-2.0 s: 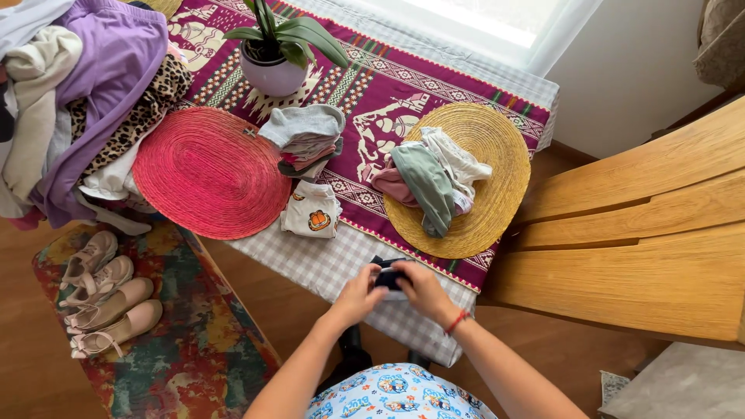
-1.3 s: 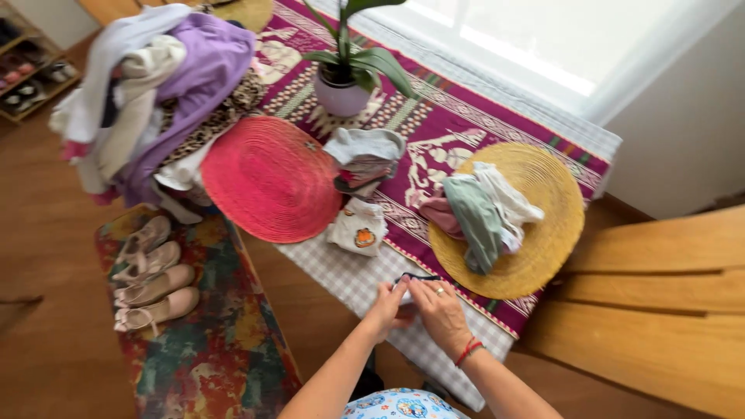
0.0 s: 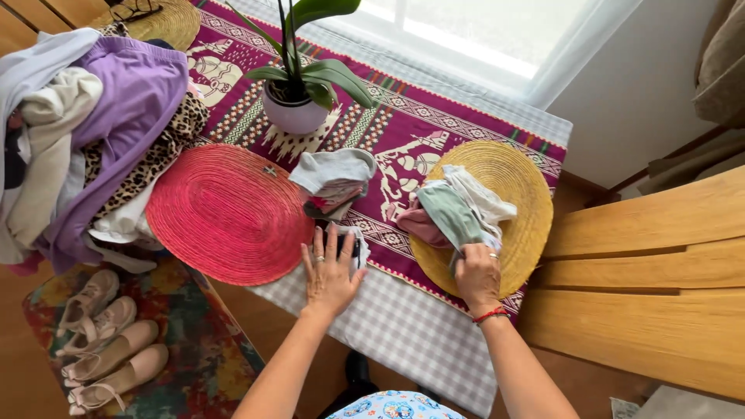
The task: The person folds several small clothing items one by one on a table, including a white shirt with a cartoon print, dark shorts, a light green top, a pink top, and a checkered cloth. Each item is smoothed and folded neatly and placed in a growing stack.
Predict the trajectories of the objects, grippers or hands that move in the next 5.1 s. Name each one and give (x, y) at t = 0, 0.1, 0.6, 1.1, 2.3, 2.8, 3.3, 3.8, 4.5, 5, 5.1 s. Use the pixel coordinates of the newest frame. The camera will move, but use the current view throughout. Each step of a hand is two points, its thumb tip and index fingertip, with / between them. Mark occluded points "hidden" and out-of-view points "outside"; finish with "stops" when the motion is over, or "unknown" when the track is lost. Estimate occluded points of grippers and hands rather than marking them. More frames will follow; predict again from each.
navy and white underwear: (345, 248) (330, 252) stops
light green and white underwear: (452, 216) (452, 217) (494, 278) (458, 314) (430, 304) (439, 296) (432, 288) (438, 278) stops
left hand: (370, 268)/(354, 235) (388, 263)/(372, 230) (474, 291)/(475, 255) (385, 310)/(400, 300) (419, 306)/(422, 289) (455, 325)/(448, 295) (453, 331)/(466, 300) (466, 336)/(466, 303) (473, 343)/(458, 300) (474, 343)/(468, 307) (472, 344)/(464, 309)
right hand: (462, 259)/(462, 251) (461, 257)/(459, 252) (519, 268)/(513, 259) (543, 315)/(550, 318) (465, 309)/(459, 300) (468, 287)/(468, 275) (449, 247)/(443, 234) (450, 231)/(460, 223) (467, 311)/(465, 293) (477, 328)/(472, 312) (460, 340)/(456, 312)

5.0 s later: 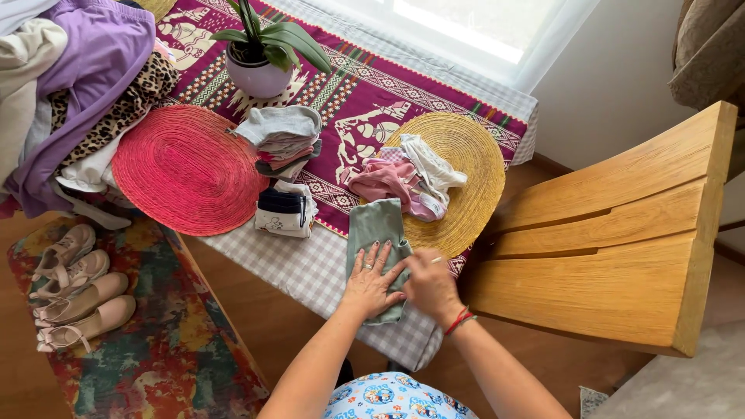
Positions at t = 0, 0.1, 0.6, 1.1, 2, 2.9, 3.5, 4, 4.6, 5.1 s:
light green and white underwear: (380, 240) (379, 238) (384, 254) (381, 247) (378, 250) (377, 243) (387, 243) (395, 258) (385, 268) (379, 267)
left hand: (405, 296)/(404, 263) (404, 296)/(402, 265) (375, 318)/(374, 312) (368, 292)/(367, 294) (357, 292)/(354, 289) (362, 278)/(354, 258) (367, 231)/(365, 207) (367, 257)/(374, 255) (364, 284)/(372, 280) (357, 282)/(356, 288)
right hand: (407, 279)/(402, 263) (387, 288)/(385, 262) (422, 298)/(407, 274) (411, 292)/(412, 289) (388, 309)/(383, 284) (363, 290)/(368, 282) (360, 293)/(366, 253) (370, 292)/(367, 268) (402, 266)/(401, 262) (354, 320)/(358, 276)

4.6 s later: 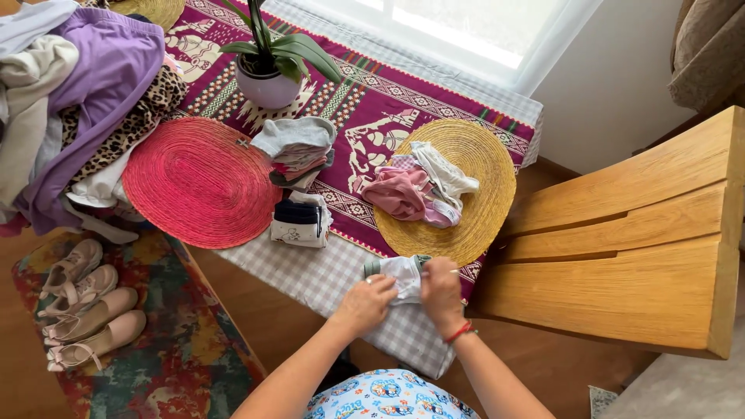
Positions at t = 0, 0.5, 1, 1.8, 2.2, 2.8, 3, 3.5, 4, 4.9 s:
light green and white underwear: (400, 278) (395, 277) (403, 277) (333, 236) (312, 208) (307, 212) (297, 216) stops
dusty pink underwear: (397, 192) (397, 192) (397, 192) (397, 192) (397, 192) (391, 184) (379, 234) (389, 283) (420, 260) (402, 257)
left hand: (385, 297)/(392, 292) (378, 295)/(377, 300) (394, 276)/(380, 284) (315, 249)/(298, 247) (305, 224)/(301, 194) (325, 227)/(305, 188) (338, 231)/(328, 203) (386, 259)/(375, 262) (376, 272)/(369, 274) (364, 254)/(367, 228)
right hand: (422, 277)/(421, 273) (379, 334)/(382, 290) (412, 277)/(411, 267) (321, 245)/(339, 211) (306, 207)/(312, 201) (401, 196)/(398, 192) (393, 249)/(380, 250) (413, 309)/(411, 306) (458, 260)/(467, 259) (447, 237)/(451, 218)

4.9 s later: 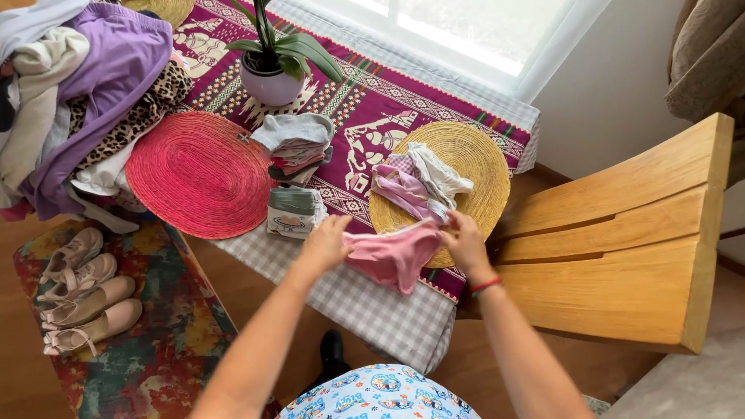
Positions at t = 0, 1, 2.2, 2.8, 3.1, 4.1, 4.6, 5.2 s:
dusty pink underwear: (393, 255) (407, 262) (417, 232) (389, 253) (392, 257) (397, 264) (396, 269) (392, 269)
left hand: (355, 249)/(359, 224) (402, 303)/(410, 261) (355, 218)/(356, 215) (367, 277)/(371, 271) (379, 265)/(365, 254) (363, 289)/(379, 271) (388, 326)/(386, 298) (384, 331)/(386, 293)
right hand: (437, 235)/(442, 218) (417, 304)/(405, 295) (443, 256)/(445, 247) (395, 284)/(391, 275) (367, 304)/(361, 283) (384, 295)/(385, 288) (418, 257)/(431, 247) (409, 242)/(418, 246)

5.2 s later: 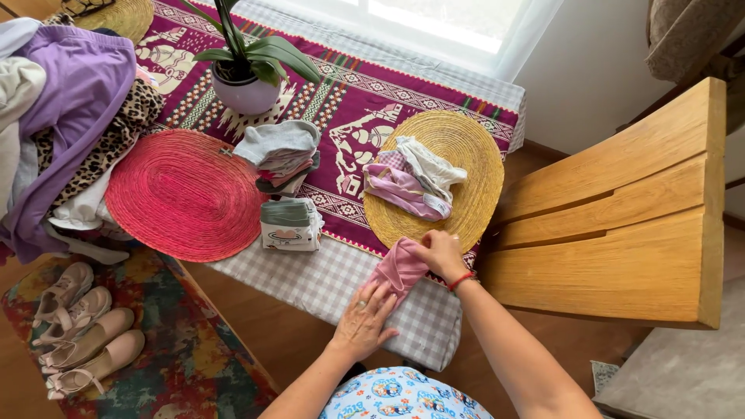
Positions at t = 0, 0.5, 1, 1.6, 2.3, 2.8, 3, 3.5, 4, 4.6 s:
dusty pink underwear: (398, 270) (385, 274) (386, 281) (335, 226) (344, 218) stops
lilac-pink underwear with yellow trim: (402, 191) (402, 191) (402, 191) (402, 191) (396, 193) (409, 252) (420, 264) (439, 276) (410, 284) (408, 256)
left hand: (398, 334)/(396, 296) (363, 291)/(373, 278) (377, 281)/(374, 279) (347, 257)/(351, 237) (384, 233)/(369, 190) (376, 222)/(371, 225) (366, 238)/(360, 239) (431, 276)/(428, 248) (386, 275)/(374, 259) (363, 239)/(363, 228)
right hand: (413, 241)/(421, 242) (385, 295)/(387, 289) (387, 292)/(384, 269) (346, 221)/(347, 211) (394, 219)/(392, 214) (450, 226)/(446, 222) (463, 225)/(460, 227) (450, 265)/(436, 248) (438, 289)/(444, 279) (464, 246)/(460, 248)

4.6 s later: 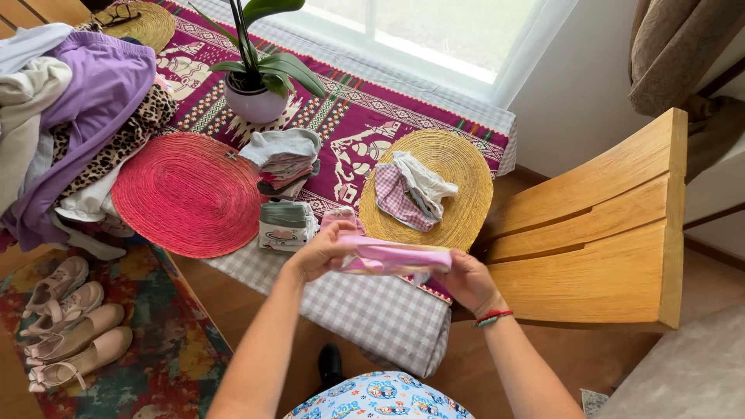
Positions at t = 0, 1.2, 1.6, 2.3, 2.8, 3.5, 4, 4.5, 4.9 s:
lilac-pink underwear with yellow trim: (393, 256) (385, 251) (395, 251) (386, 265) (386, 250) (398, 268) (388, 278) (404, 274) (399, 266)
left hand: (352, 238)/(353, 228) (327, 233)/(326, 229) (335, 238)/(331, 233) (342, 263)/(335, 255) (318, 245)/(297, 263) (365, 314)/(360, 316) (366, 332)/(358, 327) (416, 302)/(413, 271) (411, 303)/(407, 271)
right hand: (447, 249)/(443, 251) (443, 248)/(445, 239) (451, 241)/(449, 230) (432, 293)/(445, 291) (443, 270)/(437, 253) (403, 210)/(392, 202) (420, 279)/(430, 276) (428, 284)/(444, 279) (383, 240)/(393, 239)

